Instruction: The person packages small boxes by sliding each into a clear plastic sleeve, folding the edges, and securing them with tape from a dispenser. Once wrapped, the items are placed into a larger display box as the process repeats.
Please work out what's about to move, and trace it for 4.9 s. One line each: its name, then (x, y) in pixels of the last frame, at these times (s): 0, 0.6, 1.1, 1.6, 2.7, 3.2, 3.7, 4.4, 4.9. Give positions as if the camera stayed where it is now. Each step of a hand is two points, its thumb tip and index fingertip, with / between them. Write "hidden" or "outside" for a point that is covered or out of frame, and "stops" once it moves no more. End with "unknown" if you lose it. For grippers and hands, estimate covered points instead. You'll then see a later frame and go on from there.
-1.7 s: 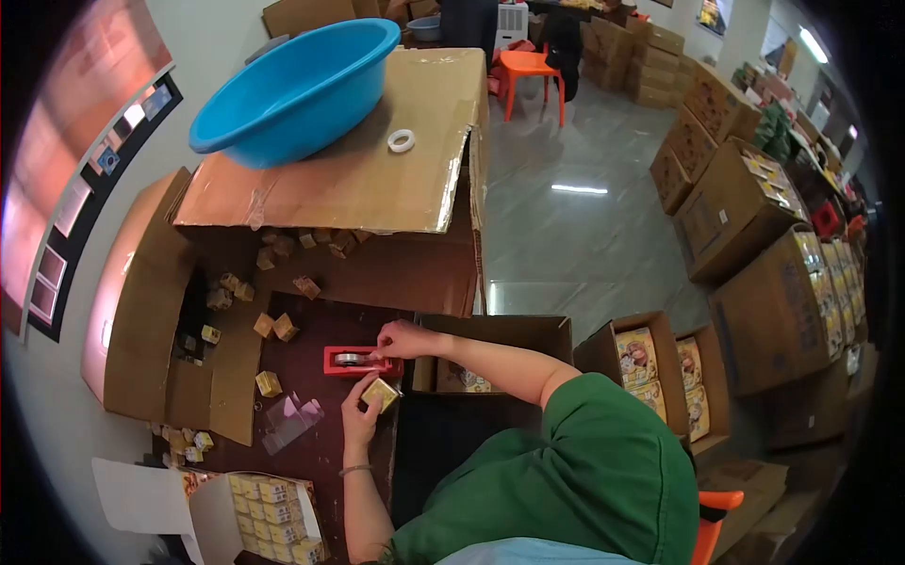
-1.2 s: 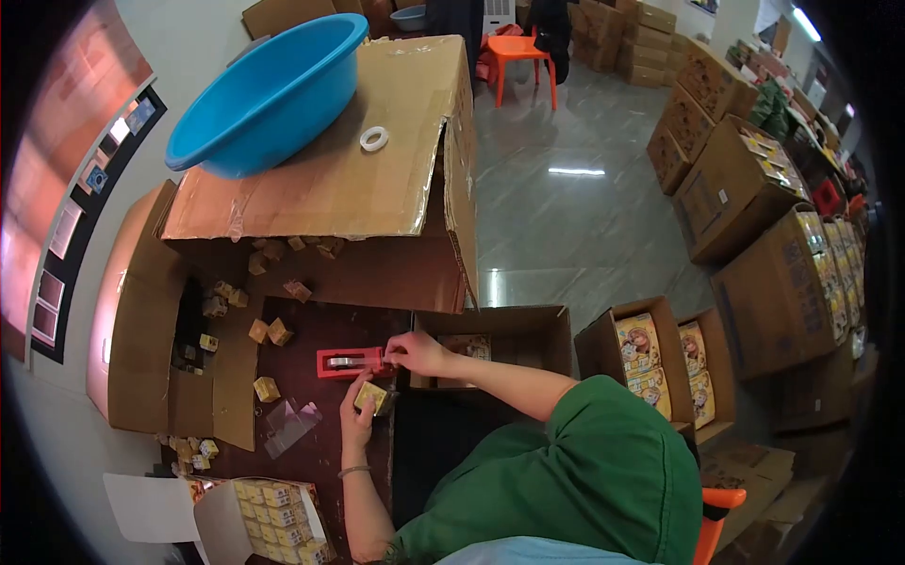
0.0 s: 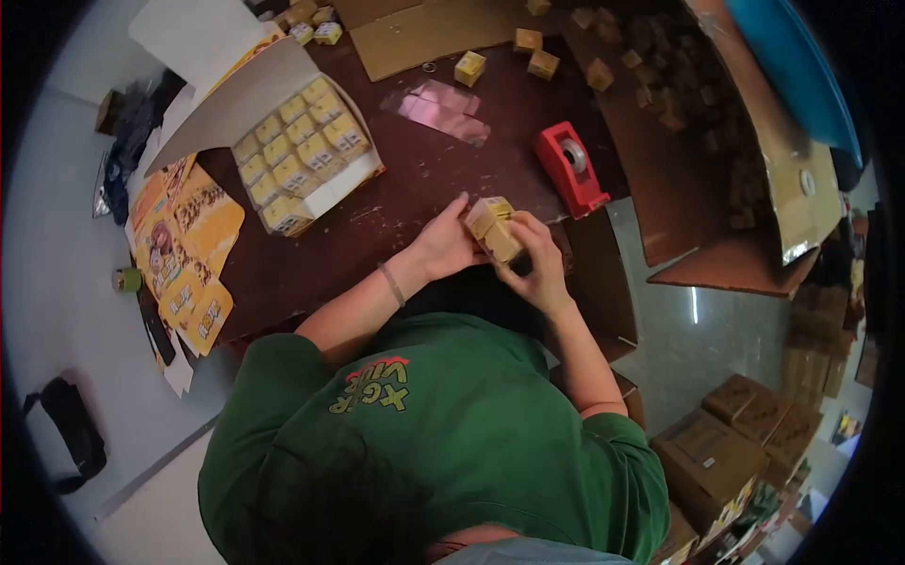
plastic-sleeved pack of small yellow boxes: (493, 229) (304, 199) stops
clear plastic sleeve: (440, 110) (440, 110) (432, 125) (426, 242) (421, 301) (420, 299) (421, 205) (432, 233) (423, 284)
small orange-yellow box: (600, 75) (600, 75) (600, 75) (600, 75) (600, 75) (600, 75) (600, 75) (541, 85) (476, 229)
left hand: (469, 195)/(498, 207) (272, 218)/(253, 206) (409, 214)/(405, 185) (421, 229)/(460, 212) (417, 273)/(433, 267) (414, 303)/(427, 259) (410, 207)/(409, 174) (416, 175)/(441, 179) (441, 212)/(488, 230)
right hand: (498, 259)/(513, 222) (331, 213)/(310, 174) (446, 116)/(462, 104) (437, 208)/(438, 194) (420, 288)/(414, 267) (428, 300)/(419, 283) (435, 227)/(433, 172) (538, 103)/(544, 64) (495, 241)/(461, 204)

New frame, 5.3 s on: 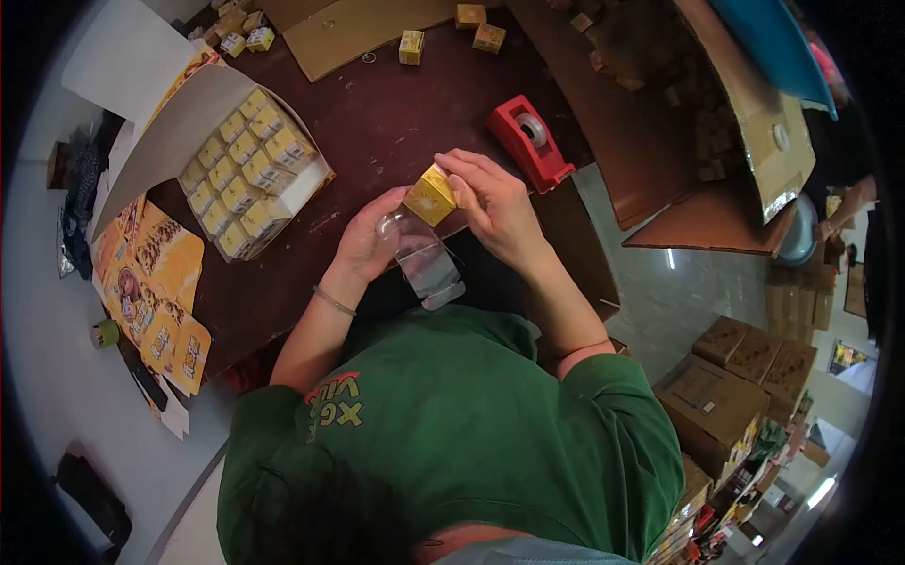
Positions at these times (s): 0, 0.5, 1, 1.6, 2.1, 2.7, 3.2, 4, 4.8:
clear plastic sleeve: (420, 257) (422, 259) (394, 182) (386, 210) (403, 229) (406, 165) (409, 170) (410, 178) (405, 186)
small orange-yellow box: (431, 195) (423, 199) (429, 180) (404, 210) (402, 229) (405, 163) (405, 165) (408, 180) (404, 194)
small pale yellow and white box: outside outside outside outside outside outside outside (422, 131) (402, 181)
left hand: (395, 190)/(421, 190) (398, 199)/(426, 209) (339, 167)/(373, 158) (332, 195)/(357, 191) (382, 212)/(410, 201) (412, 184)/(388, 151) (409, 188)/(388, 152) (410, 202)/(391, 160) (396, 171)/(406, 149)
right hand: (457, 183)/(444, 158) (432, 220)/(425, 170) (443, 203)/(433, 160) (422, 236)/(421, 189) (431, 229)/(410, 222) outside outside (420, 144)/(420, 113) (411, 166)/(407, 156)

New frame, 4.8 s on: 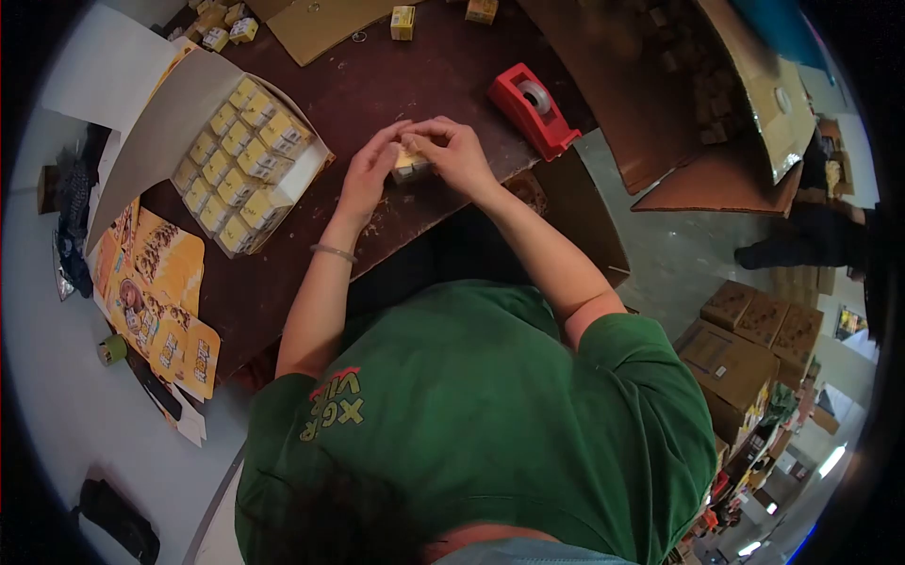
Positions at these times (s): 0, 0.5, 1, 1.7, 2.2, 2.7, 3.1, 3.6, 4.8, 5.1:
clear plastic sleeve: (410, 161) (408, 163) (407, 181) (406, 171) (460, 147) (536, 145) (539, 143) (541, 141) (512, 154) (523, 149)
small orange-yellow box: (410, 169) (409, 173) hidden hidden hidden (526, 156) (529, 156) (529, 153) (512, 152) (511, 149)
small pale yellow and white box: (407, 155) (404, 157) (406, 179) (406, 168) (458, 144) (533, 139) (535, 136) (537, 135) (493, 157) hidden
left hand: (400, 146)/(408, 124) (402, 150)/(410, 135) (421, 203)/(412, 157) (427, 184)/(401, 145) (459, 154)/(459, 112) (538, 149)/(540, 129) (542, 146)/(544, 121) (543, 144)/(547, 121) (447, 132)/(463, 125) (522, 150)/(528, 126)
right hand: (415, 140)/(409, 130) (410, 160)/(403, 142) (403, 166)/(404, 156) (402, 170)/(422, 141) (471, 168)/(470, 129) (565, 131)/(561, 131) (580, 150)/(581, 147) (574, 166)/(567, 166) (497, 166)/(521, 113) (572, 138)/(580, 124)

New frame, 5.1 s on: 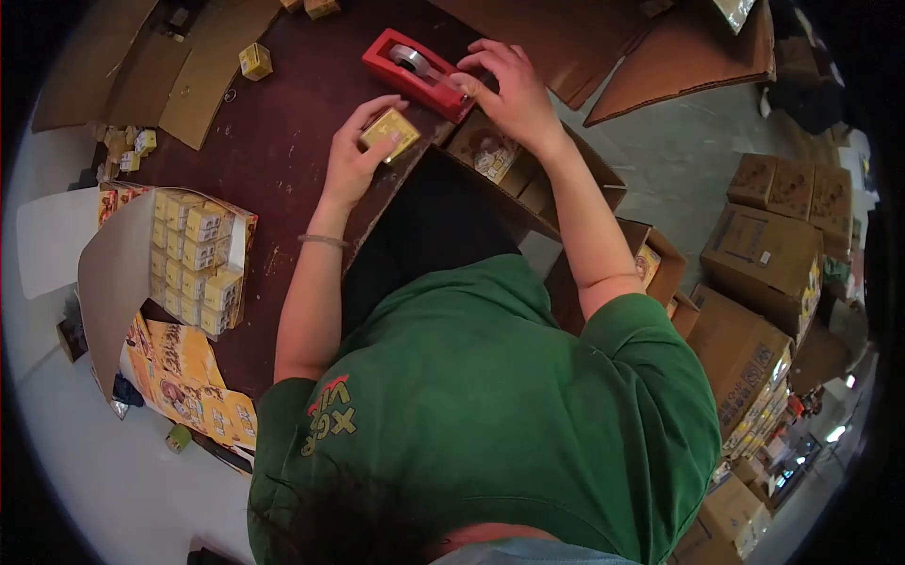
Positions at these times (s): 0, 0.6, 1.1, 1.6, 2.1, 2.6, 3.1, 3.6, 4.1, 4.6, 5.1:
clear plastic sleeve: (389, 136) (416, 127) (409, 123) (369, 176) (211, 270) (204, 256) (223, 223) (224, 226) (224, 226) hidden hidden
small orange-yellow box: (389, 136) (416, 127) (409, 123) (386, 183) (213, 279) hidden hidden hidden hidden hidden hidden
small pale yellow and white box: hidden hidden hidden (358, 171) (207, 263) (203, 255) (222, 221) (223, 226) (223, 226) hidden hidden
left hand: (397, 133)/(399, 100) (424, 126)/(430, 101) (415, 119)/(421, 94) (338, 167)/(365, 153) (212, 326)/(195, 321) (244, 287)/(197, 279) (239, 244)/(213, 226) (310, 270)/(298, 249) (139, 346)/(134, 344) (106, 261)/(101, 270) (87, 300)/(84, 318)
right hand: (455, 85)/(461, 64) (464, 82)/(465, 78) (436, 137)/(433, 121) (401, 207)/(368, 194) (223, 270)/(193, 276) (236, 245)/(188, 212) (264, 219)/(223, 204) (195, 118)/(184, 103) (256, 173)/(247, 172) (261, 179)/(250, 164) (267, 170)/(255, 155)

